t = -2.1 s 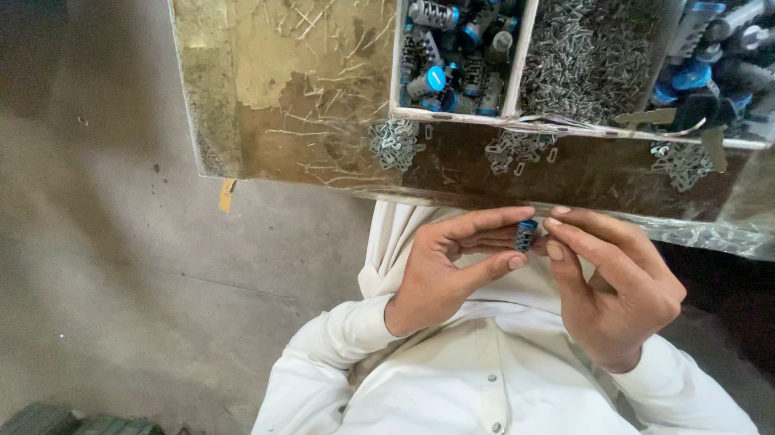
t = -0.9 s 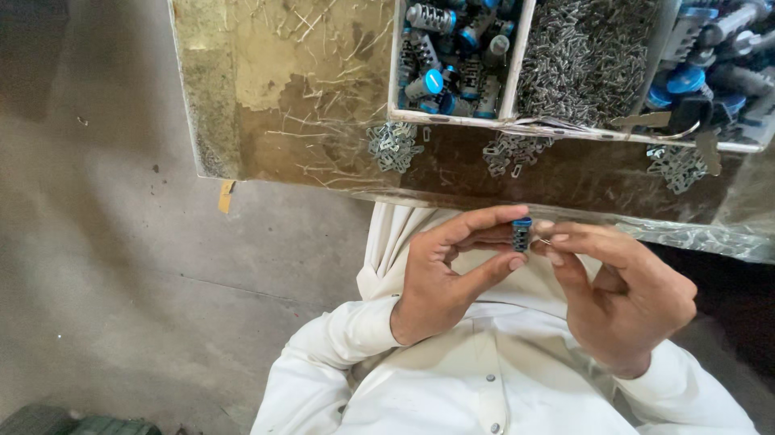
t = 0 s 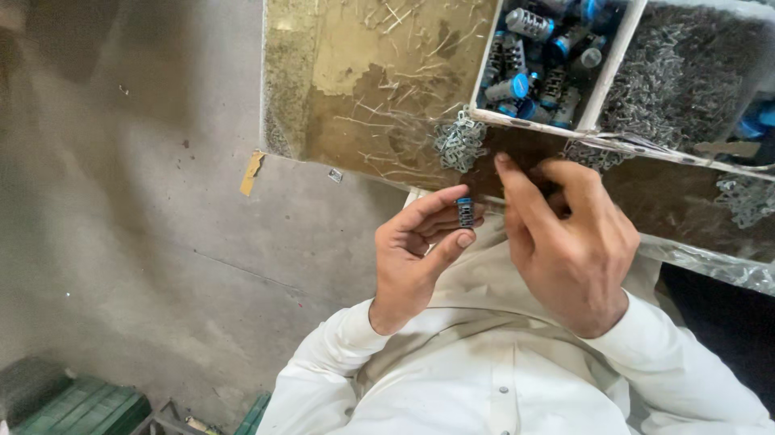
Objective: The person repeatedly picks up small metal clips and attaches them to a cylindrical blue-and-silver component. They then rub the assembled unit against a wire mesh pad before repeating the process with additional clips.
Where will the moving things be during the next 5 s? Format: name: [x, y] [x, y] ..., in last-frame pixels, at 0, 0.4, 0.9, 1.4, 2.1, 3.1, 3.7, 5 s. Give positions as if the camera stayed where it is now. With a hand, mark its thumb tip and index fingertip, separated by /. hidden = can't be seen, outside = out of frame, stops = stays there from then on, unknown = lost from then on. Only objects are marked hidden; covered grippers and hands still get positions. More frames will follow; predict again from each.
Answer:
blue-capped silver lock cylinder: [465, 213] [475, 217] [532, 237] [533, 236] [539, 242] [548, 235] [553, 238] [525, 220]
small flat metal clip: [513, 151] [513, 151] [513, 151] [513, 151] [513, 151] [582, 239] hidden hidden
left hand: [470, 237]/[463, 189] [480, 243]/[472, 192] [527, 267]/[529, 211] [531, 265]/[530, 210] [531, 271]/[537, 217] [543, 263]/[547, 210] [548, 267]/[554, 212] [527, 251]/[522, 197]
right hand: [509, 188]/[490, 146] [528, 208]/[532, 177] [553, 243]/[573, 225] [567, 245]/[578, 233] [554, 259]/[554, 237] [575, 246]/[591, 233] [565, 246]/[582, 234] [582, 230]/[592, 201]

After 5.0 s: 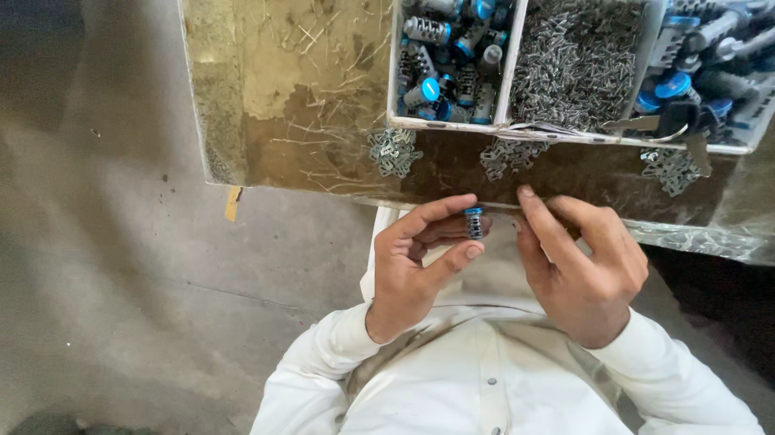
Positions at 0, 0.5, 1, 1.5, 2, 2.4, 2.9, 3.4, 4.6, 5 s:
blue-capped silver lock cylinder: [473, 222] [493, 232] [513, 236] [514, 237] [525, 245] [532, 248] [535, 249] [544, 247] [499, 233] [518, 238]
small flat metal clip: hidden [514, 232] [533, 255] hidden hidden hidden hidden hidden hidden hidden
small flat metal clip: hidden hidden hidden hidden hidden [643, 198] [641, 196] [563, 250] hidden hidden
left hand: [478, 252]/[469, 200] [495, 262]/[490, 209] [511, 266]/[509, 210] [511, 265]/[512, 212] [524, 275]/[524, 222] [531, 279]/[531, 226] [533, 277]/[535, 227] [539, 277]/[543, 223] [501, 261]/[496, 208] [516, 266]/[517, 213]
right hand: [529, 227]/[530, 199] [528, 242]/[539, 229] [541, 247]/[555, 236] [542, 242]/[544, 225] [666, 234]/[675, 212] [651, 225]/[664, 207] [627, 232]/[654, 209] [562, 259]/[582, 243] [547, 220]/[548, 211] [529, 255]/[541, 239]

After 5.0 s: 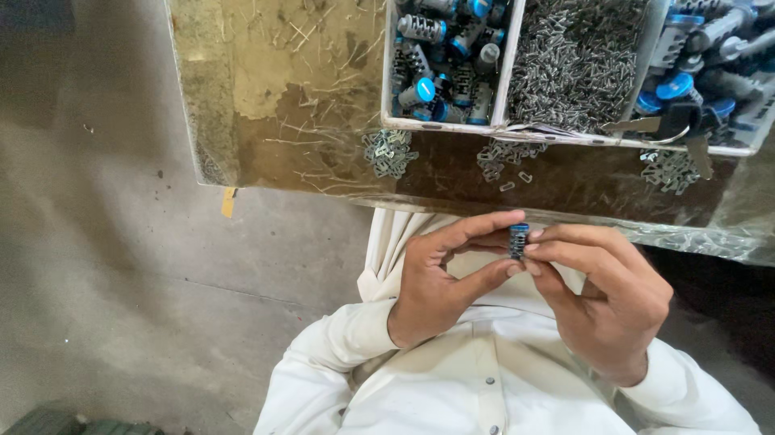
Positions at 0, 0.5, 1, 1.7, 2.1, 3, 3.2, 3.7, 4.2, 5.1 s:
blue-capped silver lock cylinder: [518, 240] [521, 240] [520, 240] [521, 240] [534, 256] [525, 264] [525, 265] [534, 276] hidden hidden
bunch of black-headed keys: [677, 123] [677, 123] [677, 123] [677, 123] [677, 123] [594, 264] [592, 278] [559, 289] hidden hidden
left hand: [517, 269]/[517, 215] [516, 270]/[519, 216] [516, 270]/[517, 214] [514, 268]/[519, 213] [515, 277]/[520, 251] [519, 283]/[526, 256] [520, 280]/[528, 256] [519, 278]/[527, 261] [445, 246]/[454, 220] [478, 271]/[475, 226]
right hand: [530, 257]/[542, 242] [538, 259]/[547, 241] [541, 248]/[552, 231] [548, 246]/[550, 229] [535, 267]/[551, 234] [611, 260]/[621, 249] [575, 260]/[596, 243] [560, 268]/[569, 259] [542, 344]/[530, 323] [496, 260]/[515, 235]

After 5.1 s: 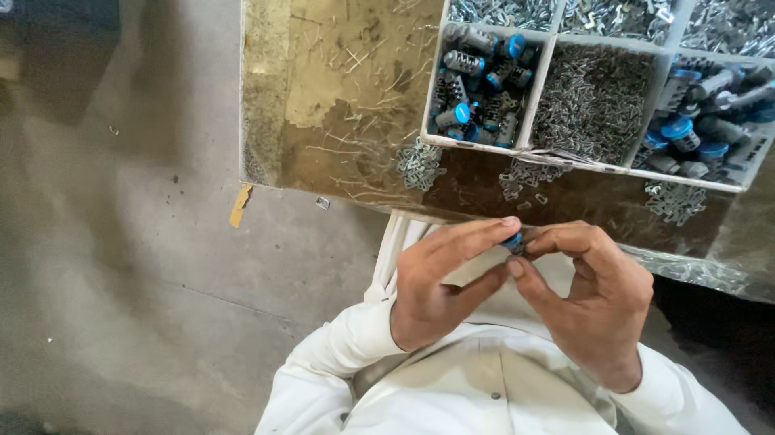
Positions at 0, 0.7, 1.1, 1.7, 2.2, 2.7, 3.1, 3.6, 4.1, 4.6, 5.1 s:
blue-capped silver lock cylinder: [516, 243] [621, 61] [617, 34] [628, 41] [626, 43] [622, 49] [626, 35] [633, 30] [625, 31] [633, 28] [635, 34]
left hand: [495, 274]/[500, 230] [604, 89]/[645, 10] [598, 78]/outside [609, 84]/outside [613, 87]/outside [624, 82]/outside [619, 78]/outside [615, 79]/outside [611, 74]/outside [622, 64]/outside [615, 72]/outside
right hand: [514, 264]/[534, 241] [629, 105]/[650, 75] [628, 107]/[644, 82] [648, 124]/[668, 103] [648, 110]/[662, 102] [644, 133]/[663, 110] [639, 115]/[654, 92] [652, 129]/[667, 112] [656, 144]/[658, 138] [659, 149]/[671, 136] [651, 119]/[667, 109]

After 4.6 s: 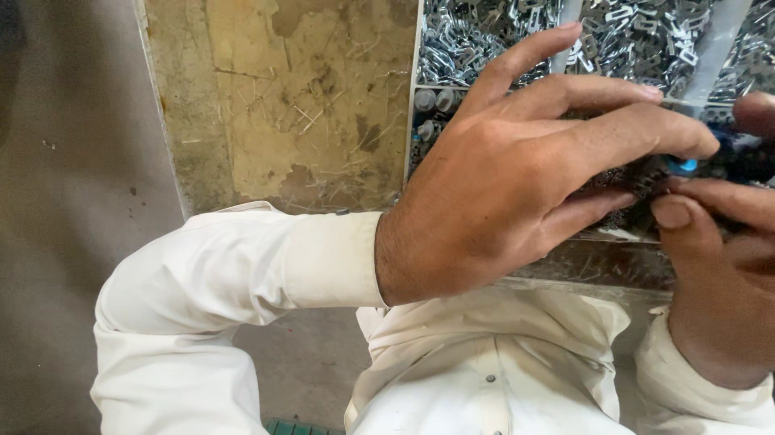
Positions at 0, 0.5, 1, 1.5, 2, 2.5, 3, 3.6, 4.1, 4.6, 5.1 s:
blue-capped silver lock cylinder: [659, 174] [660, 180] [658, 168] [680, 185] [676, 193] hidden hidden hidden hidden hidden hidden
blue-capped silver lock cylinder: hidden hidden hidden hidden hidden hidden hidden hidden [695, 171] [637, 179] [662, 185]
left hand: [640, 199]/[701, 144] [630, 206]/[699, 144] [618, 203]/[700, 125] [611, 170]/[695, 108] [625, 190]/[690, 148] [642, 142]/[683, 44] [641, 153]/[691, 31] [665, 179]/[741, 49] [669, 250]/[768, 164] [615, 213]/[666, 151] [629, 219]/[705, 157]
right hand: [664, 211]/[680, 202] [661, 203]/[680, 196] [663, 192]/[684, 173] [665, 209]/[696, 182] [659, 215]/[711, 197] [601, 271]/[623, 217] [546, 189]/[551, 142] [515, 141]/[535, 112] [698, 159]/[723, 150] [619, 195]/[662, 180] [639, 185]/[674, 176]

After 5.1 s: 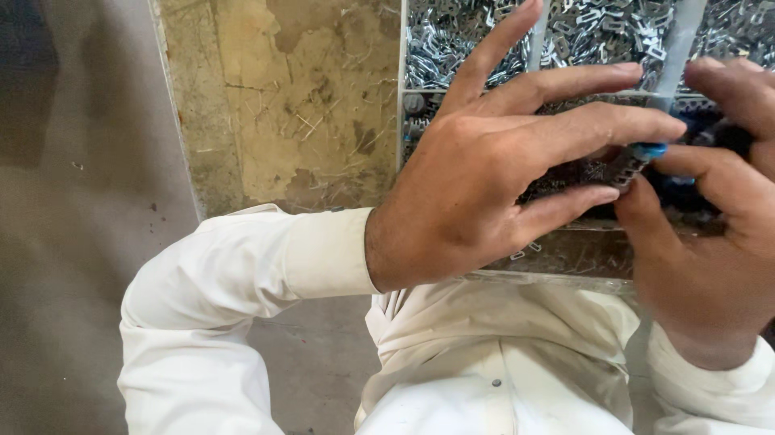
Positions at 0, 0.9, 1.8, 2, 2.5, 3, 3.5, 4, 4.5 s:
blue-capped silver lock cylinder: [633, 166] [625, 167] [636, 168] [633, 163] [626, 171] [628, 165] [626, 180] [637, 165] [621, 165]
left hand: [608, 202]/[666, 136] [603, 206]/[654, 130] [614, 204]/[670, 134] [613, 205]/[666, 130] [604, 205]/[664, 134] [609, 195]/[665, 134] [606, 217]/[654, 146] [612, 202]/[664, 133] [600, 196]/[655, 130]
right hand: [624, 174]/[654, 163] [653, 191]/[664, 186] [633, 186]/[660, 179] [645, 190]/[658, 183] [677, 174]/[675, 182] [676, 173]/[671, 176] [673, 174]/[671, 183] [625, 184]/[638, 173] [666, 192]/[671, 187]

